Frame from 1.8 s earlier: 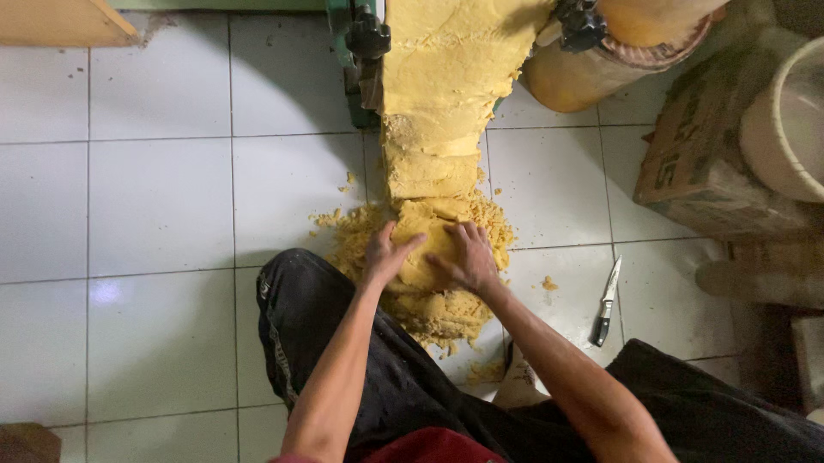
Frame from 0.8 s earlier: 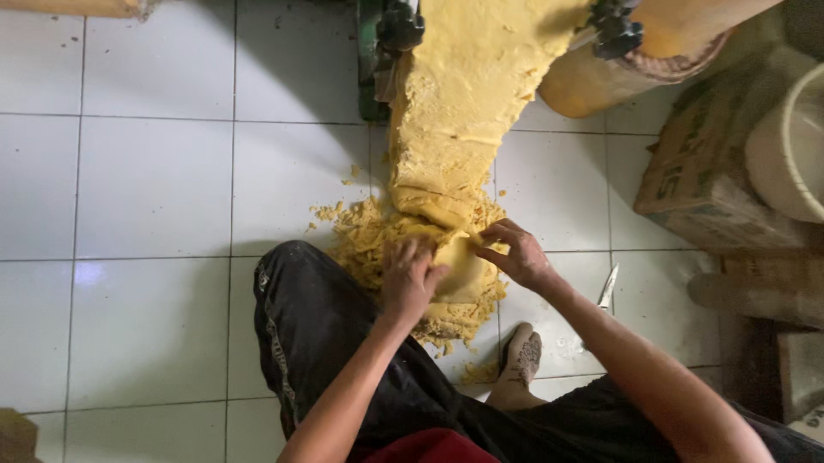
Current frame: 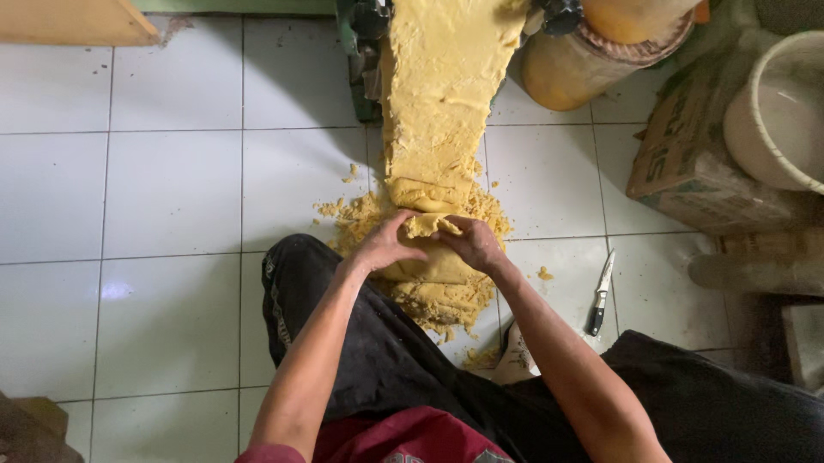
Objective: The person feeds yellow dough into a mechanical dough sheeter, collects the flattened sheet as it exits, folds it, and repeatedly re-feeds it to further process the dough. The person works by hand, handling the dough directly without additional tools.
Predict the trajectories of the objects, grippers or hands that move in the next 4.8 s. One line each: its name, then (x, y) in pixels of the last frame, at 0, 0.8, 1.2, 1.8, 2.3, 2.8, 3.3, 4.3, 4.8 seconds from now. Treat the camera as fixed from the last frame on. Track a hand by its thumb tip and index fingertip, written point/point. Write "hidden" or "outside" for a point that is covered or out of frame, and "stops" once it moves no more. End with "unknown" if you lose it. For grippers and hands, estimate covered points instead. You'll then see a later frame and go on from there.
yellow dough sheet: (433, 247) (436, 244) (437, 243) (426, 247) (432, 247) (426, 256) (428, 257) (434, 263) (431, 267)
rough yellow dough sheet: (440, 84) (440, 84) (440, 84) (440, 84) (440, 84) (440, 84) (440, 84) (449, 22) (431, 148)
left hand: (425, 255)/(419, 216) (411, 272)/(422, 265) (412, 265)/(425, 264) (413, 211)/(419, 202) (423, 234)/(418, 234) (409, 246)/(405, 245) (410, 246)/(397, 236) (415, 252)/(398, 250) (409, 251)/(399, 245)
right hand: (437, 237)/(440, 225) (443, 217)/(451, 209) (445, 211)/(453, 205) (442, 230)/(442, 228) (439, 231)/(446, 238) (425, 249)/(432, 252) (450, 172)/(453, 170) outside outside

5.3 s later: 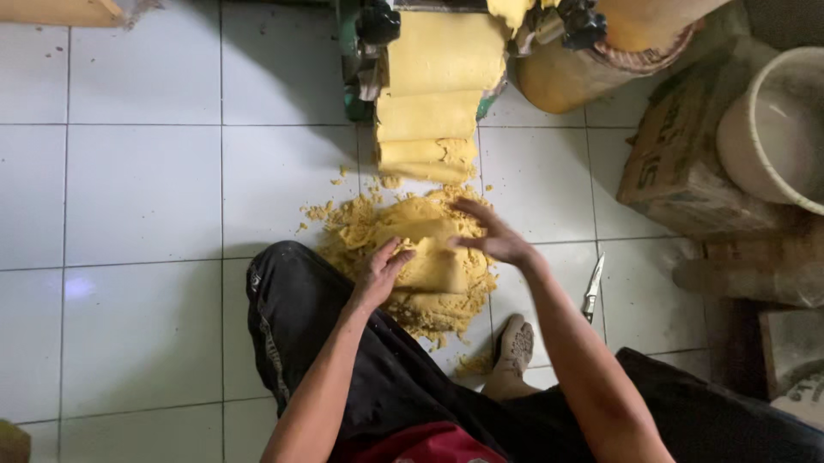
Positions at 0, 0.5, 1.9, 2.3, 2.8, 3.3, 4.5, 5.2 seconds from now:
yellow dough sheet: (429, 257) (445, 239) (448, 105) stops
small yellow dough lump: hidden hidden (428, 250) (420, 258) (424, 258) (419, 257) (406, 271) (409, 271)
left hand: (406, 256)/(401, 242) (424, 180)/(425, 171) (364, 213)/(355, 201) (403, 269)/(397, 247) (408, 237)/(403, 227) (402, 234)/(411, 258) (399, 277)/(398, 263) (400, 283)/(391, 278)
right hand: (460, 242)/(461, 208) (460, 196)/(461, 185) (511, 166)/(510, 160) (429, 265)/(441, 229) (422, 311)/(433, 281) (429, 281)/(426, 257) (439, 257)/(434, 245) (425, 285)/(436, 272)

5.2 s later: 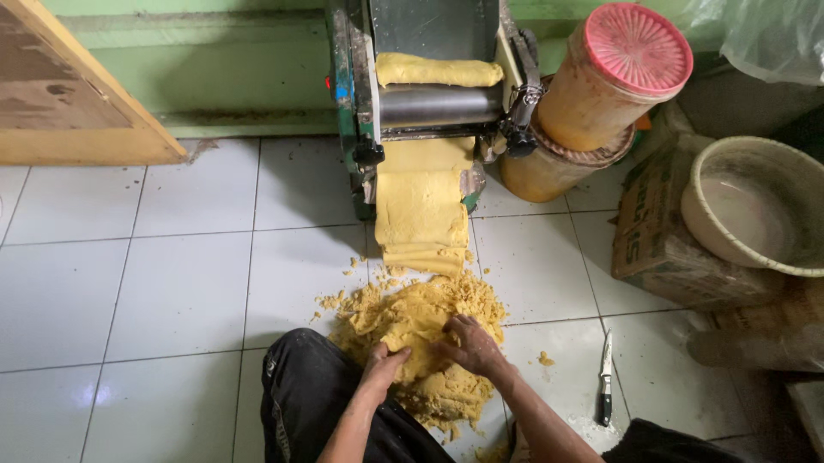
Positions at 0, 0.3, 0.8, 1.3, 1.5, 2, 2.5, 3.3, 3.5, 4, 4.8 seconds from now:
yellow dough sheet: (422, 190) (422, 190) (422, 190) (422, 190) (422, 190) (422, 190) (422, 190) (434, 256) (429, 256) (431, 259) (438, 267)
small yellow dough lump: (418, 334) (424, 344) (414, 343) (414, 340) (412, 340) (416, 351) (420, 349) (427, 351) (427, 351) (427, 351) hidden
black adjustment knob: (369, 152) (369, 152) (369, 152) (368, 156) (369, 157) (376, 158) (374, 158) (373, 166) (377, 167) stops
left hand: (411, 347)/(403, 342) (415, 360)/(407, 352) (395, 273)/(388, 264) (345, 142)/(374, 155) (347, 137)/(378, 149) (373, 138)/(366, 150) (359, 140)/(376, 150) (357, 153)/(390, 163) (371, 157)/(384, 166) (360, 158)/(392, 180) (442, 318)/(428, 292)
right hand: (433, 348)/(444, 335) (436, 347)/(448, 339) (430, 346)/(436, 336) (427, 344)/(434, 333) (428, 346)/(433, 333) (431, 347)/(436, 334) (432, 347)/(438, 337) (455, 263)/(464, 231) (448, 258)/(445, 238) (452, 231)/(446, 234) (411, 381)/(431, 322)

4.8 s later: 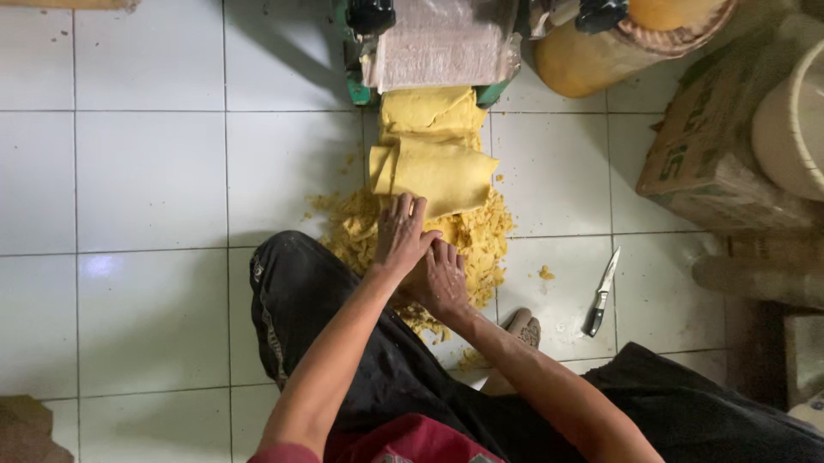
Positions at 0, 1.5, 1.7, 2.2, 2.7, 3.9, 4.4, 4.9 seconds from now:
yellow dough sheet: (435, 174) (432, 197) (435, 195) (433, 186) (435, 189) (454, 83) (449, 72) (449, 72)
small yellow dough lump: hidden (437, 266) (450, 257) (436, 258) (449, 265) outside (461, 190) (433, 299)
left hand: (435, 233)/(421, 203) (429, 208)/(430, 195) (413, 182)/(413, 175) (423, 193)/(423, 187) (421, 199)/(421, 193) outside (396, 200)/(389, 180) (397, 262)/(389, 242)
right hand: (397, 296)/(422, 237) (451, 272)/(446, 262) (477, 234)/(469, 235) (436, 292)/(447, 253) (466, 264)/(466, 255) outside (451, 134)/(461, 91) (454, 331)/(454, 297)

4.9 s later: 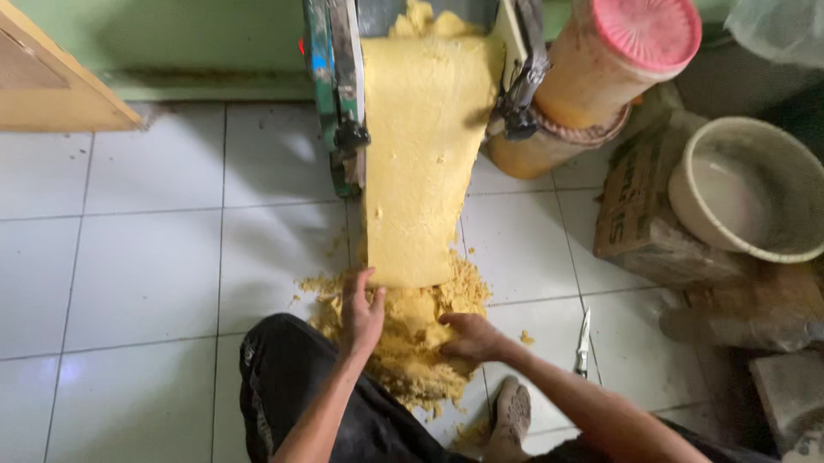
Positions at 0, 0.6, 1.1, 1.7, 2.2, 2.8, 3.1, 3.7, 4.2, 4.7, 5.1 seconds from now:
small yellow dough lump: (418, 322) outside outside outside hidden hidden hidden hidden hidden hidden hidden
large crumbly yellow dough lump: (418, 373) (418, 373) (418, 373) (418, 373) (418, 373) (411, 319) (410, 306) (491, 76) outside outside outside
left hand: (384, 289)/(375, 270) outside outside outside (353, 150)/(313, 108) (402, 314)/(359, 301) (383, 308)/(372, 300) (431, 87)/(406, 72) outside outside outside
right hand: (440, 350)/(439, 320) outside outside outside (500, 164)/(513, 146) (425, 315)/(454, 311) (430, 303)/(456, 291) (506, 87)/(514, 41) outside outside outside

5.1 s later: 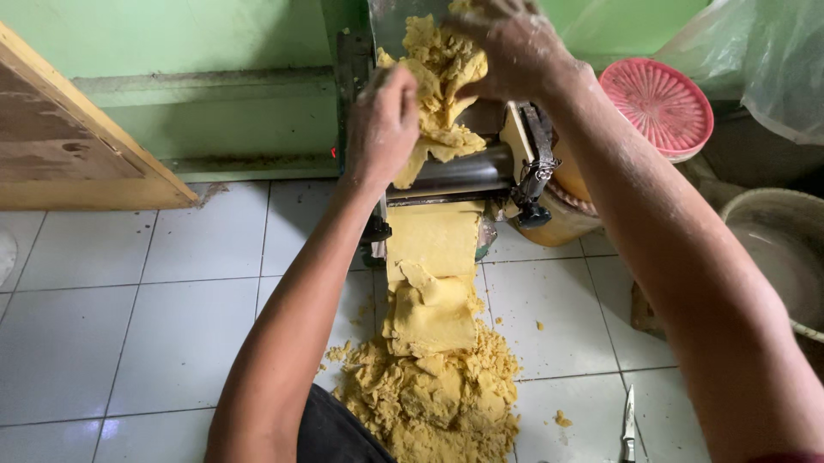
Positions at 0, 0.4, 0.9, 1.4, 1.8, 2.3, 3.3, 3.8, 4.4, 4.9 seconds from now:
yellow dough sheet: (433, 277) (433, 277) (433, 277) (410, 292) (402, 295) (397, 293) (429, 324) (435, 331) (421, 344) (407, 363)
large crumbly yellow dough lump: (438, 84) (439, 87) (425, 130) stops
black adjustment knob: (376, 230) (376, 230) (376, 230) (376, 230) (376, 230) (376, 230) (368, 220) (366, 217) stops
left hand: (416, 98)/(421, 103) (402, 81)/(407, 74) (369, 308)/(356, 296) (418, 308)/(395, 304) (434, 327)/(425, 311) (416, 320)/(381, 292) (349, 206)/(378, 211) (377, 208)/(341, 193) (355, 202)/(371, 205) (388, 189)/(345, 187)
right hand: (457, 96)/(445, 20) (444, 90)/(423, 33) (503, 325)/(508, 318) (430, 288)/(437, 285) (412, 273)/(423, 245) (430, 311)/(425, 297) (430, 346)/(420, 329) (424, 342)/(419, 328) (422, 328)/(416, 315) (450, 253)/(442, 244)

